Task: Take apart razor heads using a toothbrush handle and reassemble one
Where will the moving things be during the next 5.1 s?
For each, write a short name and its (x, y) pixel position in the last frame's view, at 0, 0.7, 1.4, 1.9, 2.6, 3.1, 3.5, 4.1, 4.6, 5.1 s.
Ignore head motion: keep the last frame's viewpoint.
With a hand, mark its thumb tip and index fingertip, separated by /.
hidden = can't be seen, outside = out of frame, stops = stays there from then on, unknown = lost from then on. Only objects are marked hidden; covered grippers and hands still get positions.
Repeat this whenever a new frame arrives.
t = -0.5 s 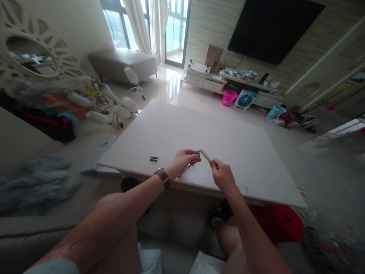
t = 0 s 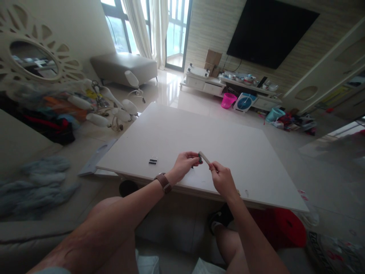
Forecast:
green and black razor cartridge: (200, 158) (199, 157) (197, 154) (196, 153) (195, 152) (196, 153) (197, 153) (198, 154) (198, 157) (201, 161)
left hand: (202, 159)/(201, 157) (201, 157)/(198, 155) (199, 154)/(196, 153) (197, 153)/(195, 151) (197, 154)/(195, 152) (198, 154)/(195, 152) (199, 154)/(196, 152) (200, 154)/(196, 153) (201, 156)/(198, 155) (203, 161)/(202, 160)

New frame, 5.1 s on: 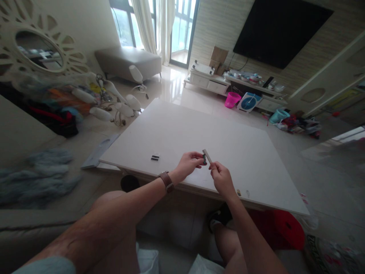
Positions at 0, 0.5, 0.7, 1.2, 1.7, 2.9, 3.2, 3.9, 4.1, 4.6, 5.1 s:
beige toothbrush: (210, 161) (210, 163) (208, 163) (208, 163) (209, 164) (209, 162) (207, 162) (207, 163) (211, 161) (233, 164) (233, 163)
green and black razor cartridge: (204, 159) (199, 151) (199, 150) (200, 151) (202, 152) (199, 151) (199, 150) (202, 156) (203, 157) (210, 161) (211, 160)
left hand: (206, 160)/(205, 158) (202, 151)/(198, 150) (201, 152)/(198, 151) (199, 150)/(200, 149) (203, 156)/(203, 151) (202, 154)/(200, 150) (202, 153)/(199, 149) (205, 160)/(204, 156) (206, 160)/(204, 156) (212, 164)/(209, 161) (214, 163)/(212, 155)
right hand: (211, 163)/(210, 171) (211, 165)/(212, 173) (209, 165)/(211, 174) (209, 166)/(211, 174) (209, 166)/(211, 174) (209, 164)/(209, 172) (208, 164)/(208, 173) (206, 164)/(207, 172) (211, 161)/(210, 169) (217, 167)/(218, 166) (218, 161)/(218, 166)

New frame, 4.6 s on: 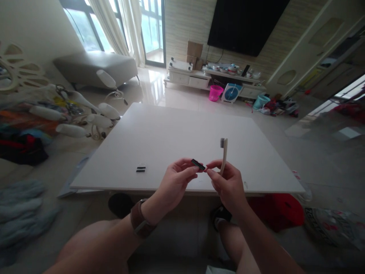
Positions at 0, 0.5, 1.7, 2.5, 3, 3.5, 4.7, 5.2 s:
beige toothbrush: (224, 162) (224, 162) (224, 161) (207, 162) (204, 164) stops
green and black razor cartridge: (198, 164) (199, 163) (202, 164) (196, 154) (193, 154) (195, 162) (242, 173) hidden
left hand: (200, 168)/(197, 165) (202, 166)/(198, 157) (202, 166)/(197, 160) (194, 157)/(192, 155) (193, 157)/(190, 156) (196, 165)/(190, 158) (155, 159)/(153, 159) (138, 168)/(141, 166)
right hand: (207, 169)/(208, 168) (207, 164)/(208, 168) (209, 163)/(210, 163) (209, 166)/(206, 162) (207, 161)/(205, 159) (202, 166)/(197, 164) (243, 176)/(244, 176) (232, 168)/(232, 167)

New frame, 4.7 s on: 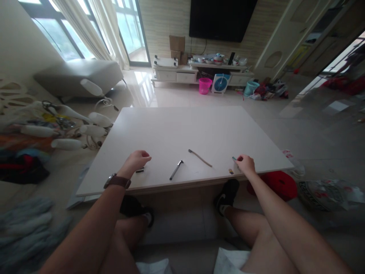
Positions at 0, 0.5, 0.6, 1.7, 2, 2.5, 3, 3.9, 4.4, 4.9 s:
green and black razor cartridge: (141, 168) (141, 168) (141, 168) (149, 165) (149, 165) (149, 164) (149, 165) (150, 164) (149, 162) (185, 158)
left hand: (150, 158)/(149, 159) (137, 169)/(139, 167) (137, 170)/(140, 168) (149, 169)/(150, 166) (149, 169)/(150, 166) (150, 169)/(150, 166) (149, 169)/(150, 165) (148, 167)/(149, 166) (149, 163)/(149, 164) (187, 159)/(184, 159)
right hand: (237, 161)/(237, 162) (224, 156)/(225, 155) (220, 156)/(220, 156) (220, 161)/(219, 163) (220, 162)/(219, 164) (219, 162)/(219, 164) (219, 163)/(219, 164) (218, 164)/(218, 166) (217, 165)/(216, 166) (198, 160)/(197, 163)

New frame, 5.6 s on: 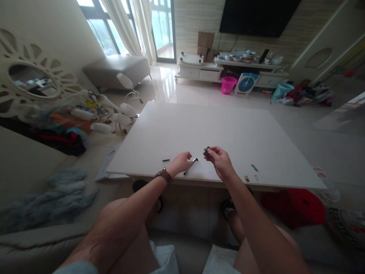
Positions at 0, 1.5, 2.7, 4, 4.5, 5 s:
green and black razor cartridge: (206, 151) (219, 141) (210, 143) (205, 146) (204, 147) (204, 152)
silver and black razor handle: (190, 165) (200, 152) (196, 153) (193, 154) (189, 150) (187, 151)
left hand: (193, 162)/(192, 159) (204, 154)/(203, 157) (198, 152)/(200, 161) (197, 149)/(199, 157) (204, 152)/(201, 151) (200, 151)/(199, 152)
right hand: (206, 149)/(208, 151) (218, 142)/(220, 142) (208, 145)/(210, 143) (205, 148)/(207, 147) (203, 149)/(204, 146) (206, 147)/(204, 151)

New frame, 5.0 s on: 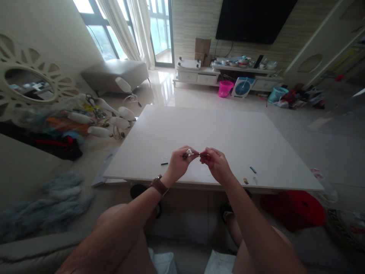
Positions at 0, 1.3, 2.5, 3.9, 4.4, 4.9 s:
silver and black razor handle: (186, 155) (196, 156) stops
left hand: (199, 155)/(198, 156) (197, 155)/(195, 164) (199, 156)/(198, 166) stops
right hand: (205, 150)/(203, 154) (207, 152)/(208, 147) (206, 151)/(210, 153) (205, 152)/(203, 154) stops

